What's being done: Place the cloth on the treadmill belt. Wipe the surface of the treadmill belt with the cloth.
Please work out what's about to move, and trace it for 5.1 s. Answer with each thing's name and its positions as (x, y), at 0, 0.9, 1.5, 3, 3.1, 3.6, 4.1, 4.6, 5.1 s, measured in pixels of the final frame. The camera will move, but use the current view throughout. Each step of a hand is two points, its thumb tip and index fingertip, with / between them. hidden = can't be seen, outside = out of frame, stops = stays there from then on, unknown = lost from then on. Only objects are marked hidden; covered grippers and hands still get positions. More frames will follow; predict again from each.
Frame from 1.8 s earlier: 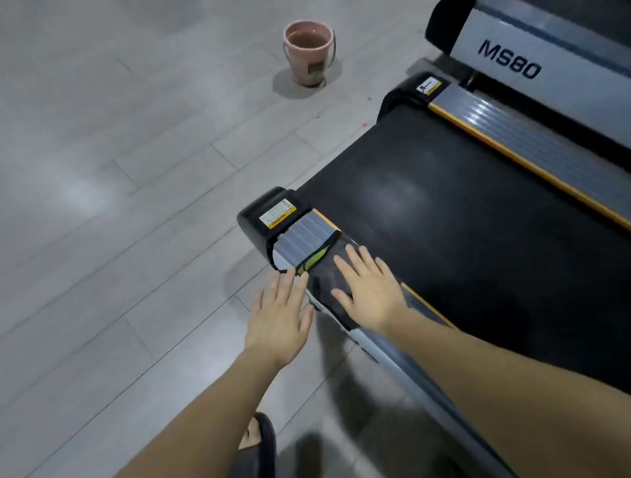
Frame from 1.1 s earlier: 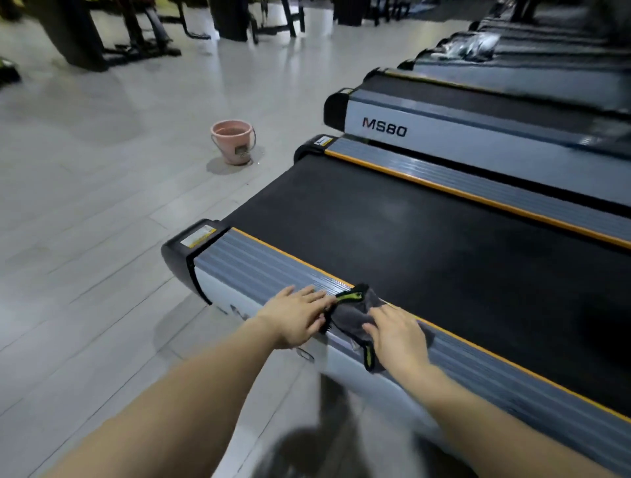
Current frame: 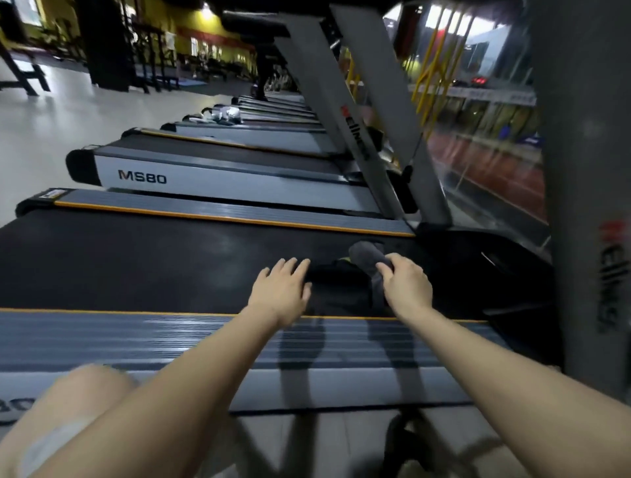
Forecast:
gray cloth with green trim: (370, 264) (370, 256) (376, 247) (397, 240) (410, 242) (401, 241) (380, 242) (406, 244) (392, 243)
left hand: (308, 281)/(306, 257) (341, 276)/(341, 264) (356, 247)/(356, 241) (359, 248)/(353, 244) stops
right hand: (382, 262)/(383, 264) (377, 255)/(380, 255) (370, 247)/(377, 246) (399, 243)/(398, 241) (413, 244)/(412, 243) (406, 244)/(406, 237) (383, 246)/(381, 241) (404, 247)/(411, 242) (397, 247)/(396, 243)

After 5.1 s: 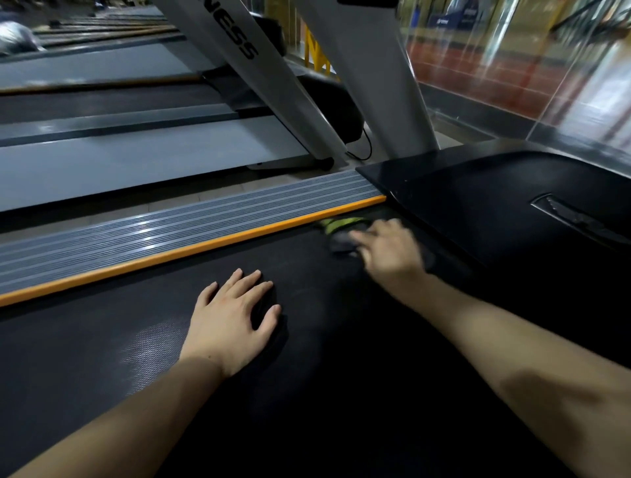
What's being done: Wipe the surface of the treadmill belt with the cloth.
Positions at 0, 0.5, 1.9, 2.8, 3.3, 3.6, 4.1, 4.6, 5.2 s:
gray cloth with green trim: (350, 239) (331, 249) (317, 270) (408, 240) (419, 242) (325, 278) (315, 285) (322, 291) (339, 291)
left hand: (274, 305)/(270, 282) (276, 306)/(272, 284) (276, 305)/(272, 286) (276, 309)/(272, 290) (277, 310)/(274, 291) (277, 309)/(274, 292) (279, 310)/(275, 292) (277, 309)/(273, 297) (277, 321)/(274, 299)
right hand: (364, 248)/(358, 236) (347, 255)/(341, 246) (333, 290)/(330, 273) (416, 254)/(417, 246) (428, 254)/(426, 249) (336, 298)/(333, 288) (330, 304)/(327, 294) (335, 311)/(332, 301) (353, 310)/(353, 303)

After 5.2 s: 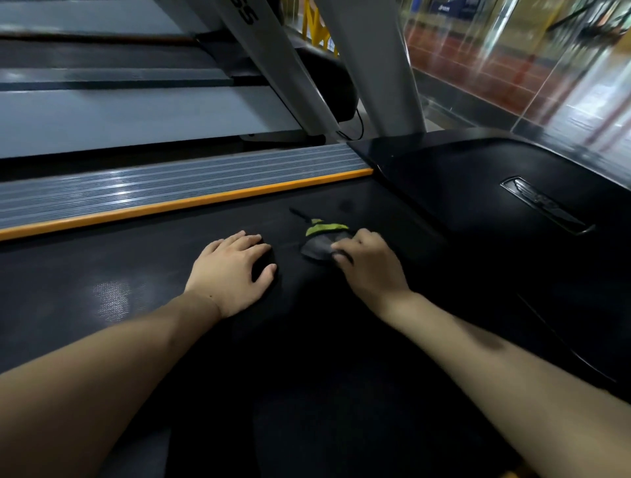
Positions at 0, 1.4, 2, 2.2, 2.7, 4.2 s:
gray cloth with green trim: (326, 242) (380, 244) (341, 267) (383, 244) (365, 262) (352, 281)
left hand: (271, 264)/(267, 249) (309, 300)/(300, 288) stops
right hand: (337, 259)/(338, 254) (386, 260)/(387, 258) (355, 284)/(354, 279) (398, 257)/(395, 254) (388, 279)/(383, 273) (366, 300)/(366, 291)

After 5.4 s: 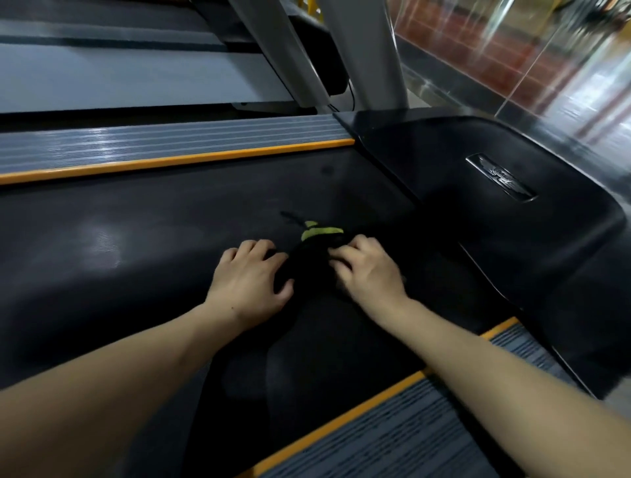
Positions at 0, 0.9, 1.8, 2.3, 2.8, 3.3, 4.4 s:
gray cloth with green trim: (321, 247) (396, 230) (412, 246) (385, 276) (365, 296) (375, 286) (322, 288)
left hand: (295, 278)/(287, 251) (309, 293)/(293, 256) (307, 296)/(291, 258) (318, 316)/(309, 283) (325, 335)/(310, 288) (322, 334)/(308, 287) (261, 325)/(253, 286)
right hand: (334, 267)/(333, 258) (393, 244)/(396, 240) (419, 263)/(417, 257) (398, 292)/(400, 285) (378, 314)/(378, 305) (386, 300)/(390, 293) (332, 300)/(333, 293)

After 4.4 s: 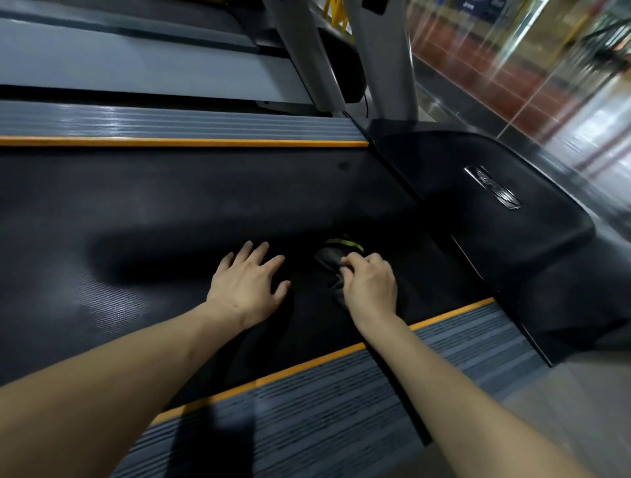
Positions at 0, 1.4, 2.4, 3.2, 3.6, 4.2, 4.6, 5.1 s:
gray cloth with green trim: (338, 258) (270, 157) (180, 159) (293, 159) (199, 163) (228, 168) (190, 175) (224, 170)
left hand: (289, 279)/(283, 250) (167, 194)/(166, 180) (157, 199)/(154, 185) (165, 206)/(158, 182) stops
right hand: (346, 268)/(347, 263) (273, 165)/(273, 162) (192, 171)/(189, 169) (295, 167)/(294, 163) (214, 177)/(211, 171) (242, 177)/(240, 173) (199, 187)/(198, 184) (225, 187)/(225, 183)

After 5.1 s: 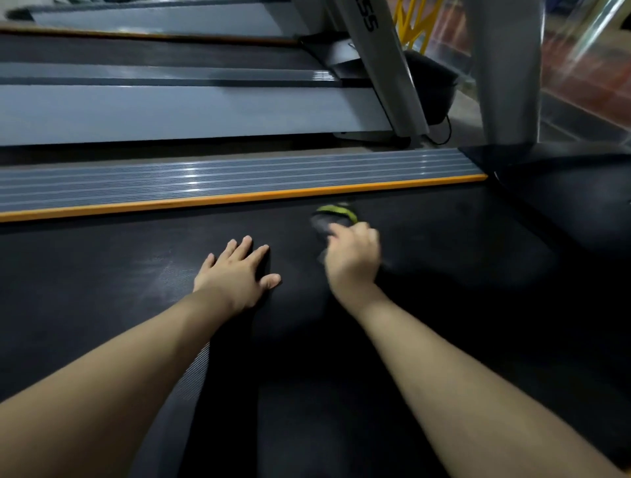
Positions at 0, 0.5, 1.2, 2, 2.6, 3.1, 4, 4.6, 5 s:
gray cloth with green trim: (332, 225) (387, 233) (296, 249) (320, 251) (322, 261) (303, 271) (419, 274) (431, 282) (309, 306)
left hand: (278, 271)/(265, 242) (280, 311)/(260, 265) (278, 323)/(259, 267) (279, 319)/(259, 264) (279, 319)/(259, 265) (278, 317)/(257, 265) (279, 324)/(262, 286) (286, 394)/(251, 312) (284, 395)/(251, 313)
right hand: (334, 243)/(333, 239) (382, 247)/(385, 244) (303, 268)/(308, 241) (334, 264)/(339, 250) (339, 277)/(342, 262) (313, 291)/(318, 272) (419, 288)/(425, 279) (438, 300)/(445, 285) (320, 326)/(325, 300)

